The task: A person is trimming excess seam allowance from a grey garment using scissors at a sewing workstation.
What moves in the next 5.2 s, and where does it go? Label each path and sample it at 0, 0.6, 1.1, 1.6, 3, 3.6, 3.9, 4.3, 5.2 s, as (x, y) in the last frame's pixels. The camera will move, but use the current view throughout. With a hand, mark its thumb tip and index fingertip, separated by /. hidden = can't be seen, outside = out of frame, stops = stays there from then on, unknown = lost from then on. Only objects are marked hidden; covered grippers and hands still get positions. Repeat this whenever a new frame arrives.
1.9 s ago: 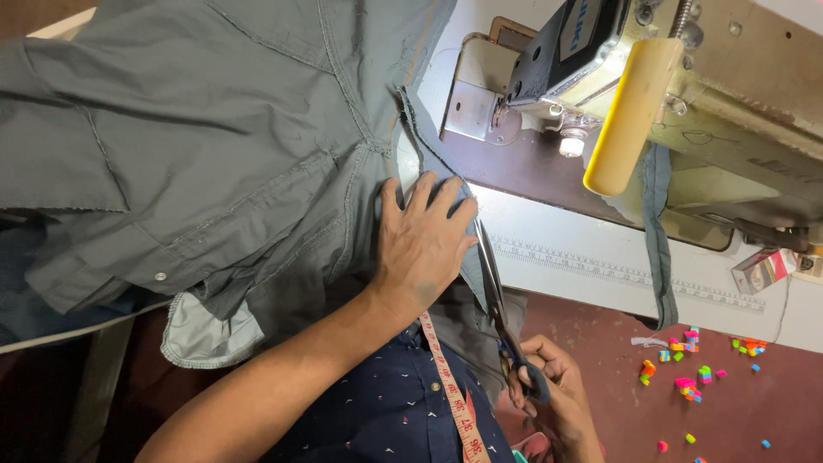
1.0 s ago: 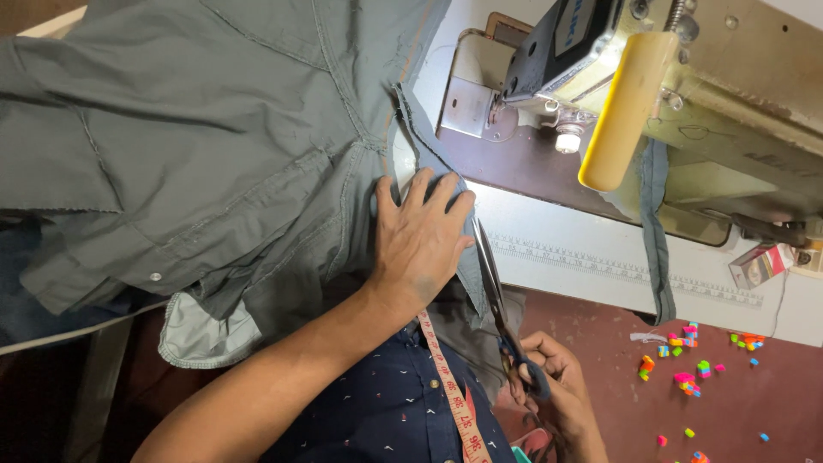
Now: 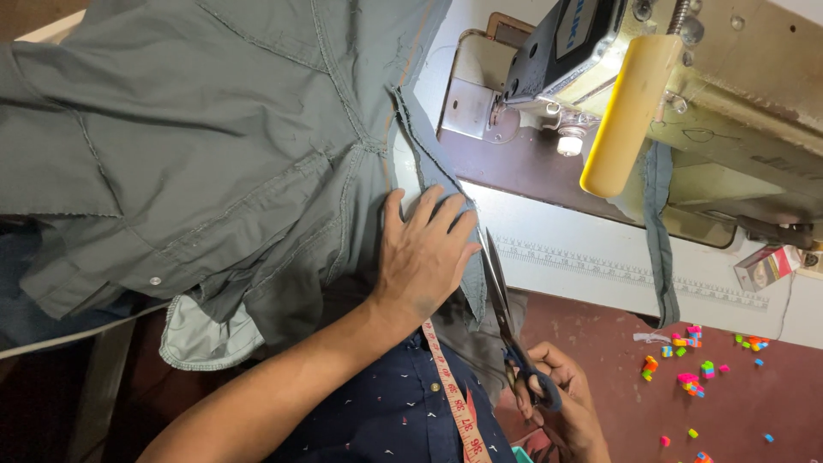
large tailor's scissors: (505, 328) (504, 326) (502, 324) (504, 326) (499, 315) (498, 311) stops
left hand: (477, 244)/(466, 223) (477, 250)/(466, 223) (476, 250)/(469, 208) (476, 250)/(468, 211) (476, 250)/(466, 213) (476, 251)/(465, 211) (475, 251)/(464, 201) (476, 250)/(461, 201) (470, 264)/(459, 212)
right hand: (530, 373)/(518, 368) (527, 369)/(515, 364) (525, 367)/(512, 362) (526, 369)/(517, 365) (518, 357)/(510, 353) (518, 351)/(511, 347) (515, 351)/(512, 344) (514, 345)/(508, 340) (520, 346)/(515, 343)

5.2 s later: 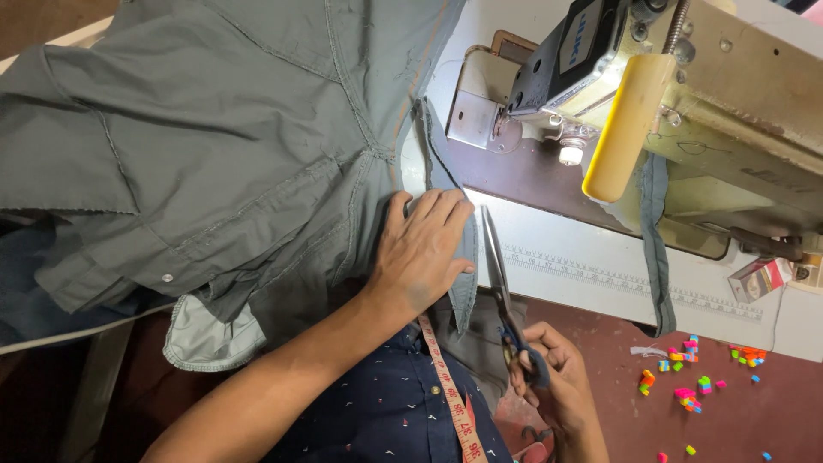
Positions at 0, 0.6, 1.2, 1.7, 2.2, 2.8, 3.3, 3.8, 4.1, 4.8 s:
large tailor's scissors: (504, 311) (502, 322) (502, 326) (499, 315) (496, 310) (494, 305) (493, 302) (493, 302) (492, 298) (494, 308)
right hand: (522, 350)/(517, 348) (524, 363)/(513, 367) (522, 368)/(512, 366) (518, 359)/(513, 352) (513, 356)/(509, 348) (512, 353)/(509, 344) (511, 347)/(509, 340) (511, 344)/(507, 340) (506, 342)/(504, 337) (510, 354)/(505, 350)

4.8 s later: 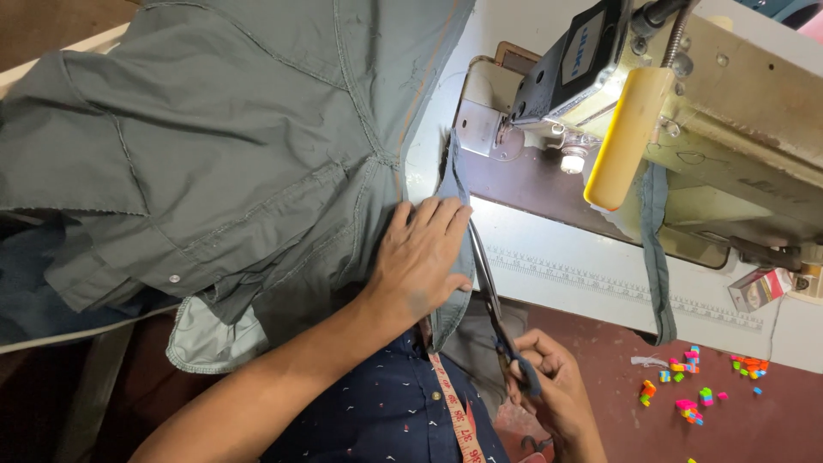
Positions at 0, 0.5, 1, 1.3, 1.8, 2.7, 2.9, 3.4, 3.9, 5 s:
large tailor's scissors: (495, 315) (491, 311) (489, 306) (487, 303) (486, 291) (481, 271) (478, 265) (475, 256) (569, 243) (578, 248)
tapered grey fabric offcut: (460, 234) (460, 229) (459, 228) (460, 227) (456, 222) (455, 216) (453, 215) (452, 213) (455, 223) (472, 241)
left hand: (470, 288)/(466, 216) (469, 260)/(464, 216) (468, 262)/(460, 211) (470, 263)/(460, 213) (463, 234)/(460, 185) (462, 237)/(453, 167) (465, 234)/(451, 170) (464, 237)/(453, 161) (462, 215)/(455, 145) (480, 195)/(472, 208)
right hand: (510, 361)/(506, 357) (508, 360)/(502, 355) (504, 350)/(500, 346) (502, 345)/(499, 344) (499, 337)/(497, 333) (493, 317)/(497, 313) (494, 314)/(495, 311) (496, 300)/(494, 301) (568, 292)/(571, 280) (496, 203)/(494, 205)

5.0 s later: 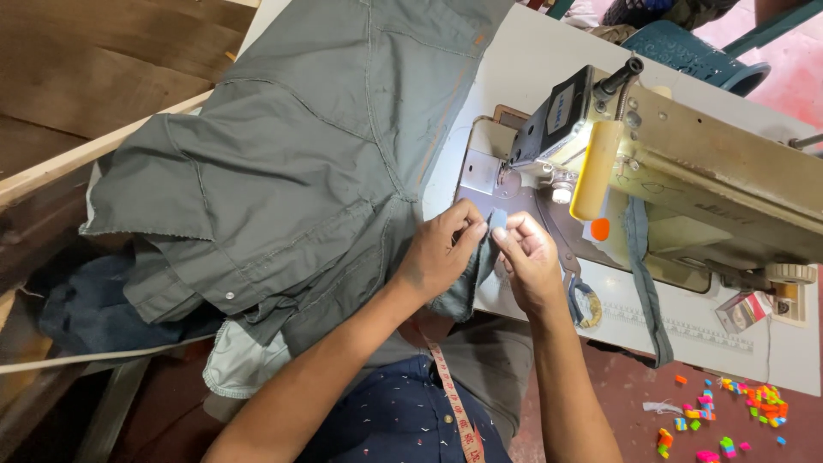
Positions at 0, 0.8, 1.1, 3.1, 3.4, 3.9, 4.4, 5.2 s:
tapered grey fabric offcut: (478, 262) (465, 272) (424, 237) (371, 100) (426, 137) (445, 182) (448, 190) (443, 175)
left hand: (484, 221)/(477, 233) (467, 212)/(466, 233) (378, 135)/(380, 157) (333, 1)/(334, 36) (416, 46)/(408, 84) (441, 176)/(442, 206) (454, 175)/(446, 203) (443, 139)/(446, 152)
right hand: (497, 231)/(496, 234) (491, 243)/(491, 264) (528, 319)/(523, 333) (534, 413)/(544, 388) (431, 256)/(458, 201) (461, 229)/(458, 234) (463, 238)/(458, 238) (516, 348)/(489, 337)

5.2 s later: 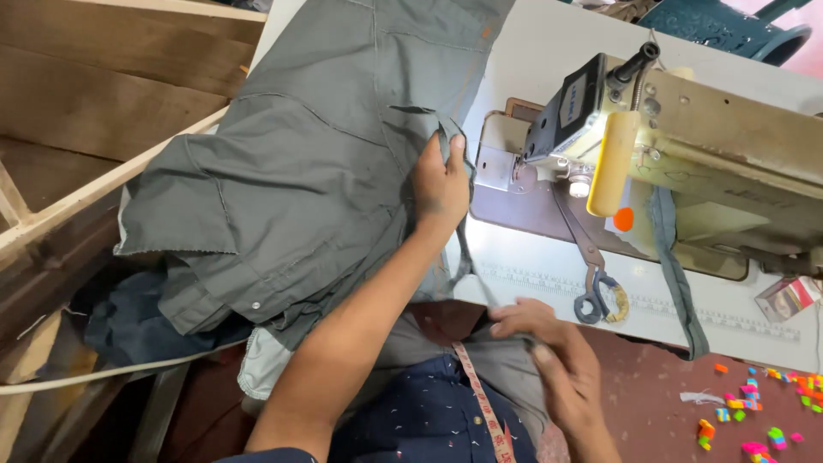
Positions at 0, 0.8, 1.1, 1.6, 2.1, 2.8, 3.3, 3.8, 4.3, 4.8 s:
tapered grey fabric offcut: (458, 174) (464, 182) (507, 247) (506, 268) (482, 256) (499, 269) (517, 271) (531, 265) (535, 273) (540, 287)
left hand: (456, 138)/(460, 150) (458, 144)/(463, 154) (510, 223)/(505, 232) (499, 239)/(482, 262) (475, 242)/(453, 269) (503, 258)/(471, 289) (425, 221)/(429, 235) (451, 251)/(454, 230) (461, 220)/(473, 229) (172, 154)/(183, 167)
right hand: (539, 348)/(511, 338) (557, 409)/(553, 402) (517, 294)/(535, 267) (527, 257)/(518, 269) (607, 244)/(591, 255) (502, 282)/(506, 280) (533, 278)/(531, 290) (549, 270)/(541, 276) (549, 277)/(542, 286) (564, 283)/(560, 294)

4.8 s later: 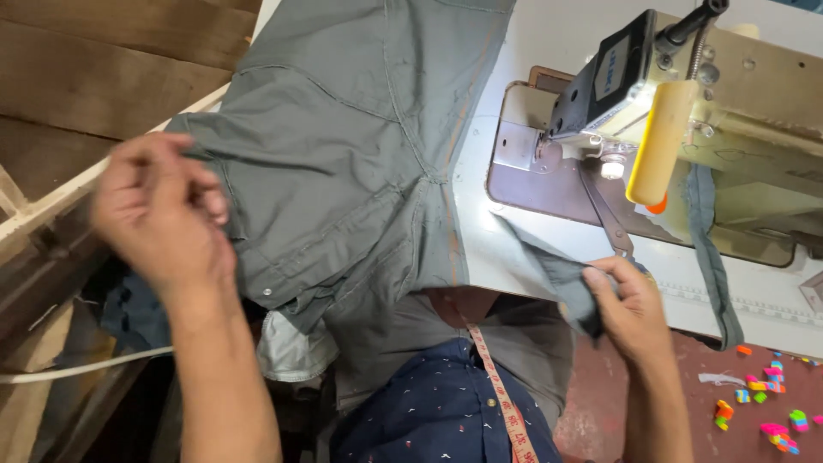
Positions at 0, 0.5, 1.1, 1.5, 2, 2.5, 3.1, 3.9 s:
tapered grey fabric offcut: (566, 278) (699, 280) (627, 252) (661, 236) (520, 260) (472, 236) (627, 230) (650, 240)
left hand: (169, 140)/(182, 154) outside (395, 255)/(379, 208) (437, 245)/(427, 199) (513, 248)/(498, 261) (445, 198)/(437, 179) (430, 229)/(418, 200) (425, 210)/(416, 206)
right hand: (590, 271)/(585, 282) (731, 273)/(726, 276) (654, 252)/(650, 237) (687, 234)/(684, 217) (537, 288)/(534, 275) (497, 282)/(496, 283) (665, 263)/(663, 258) (451, 291)/(452, 298)

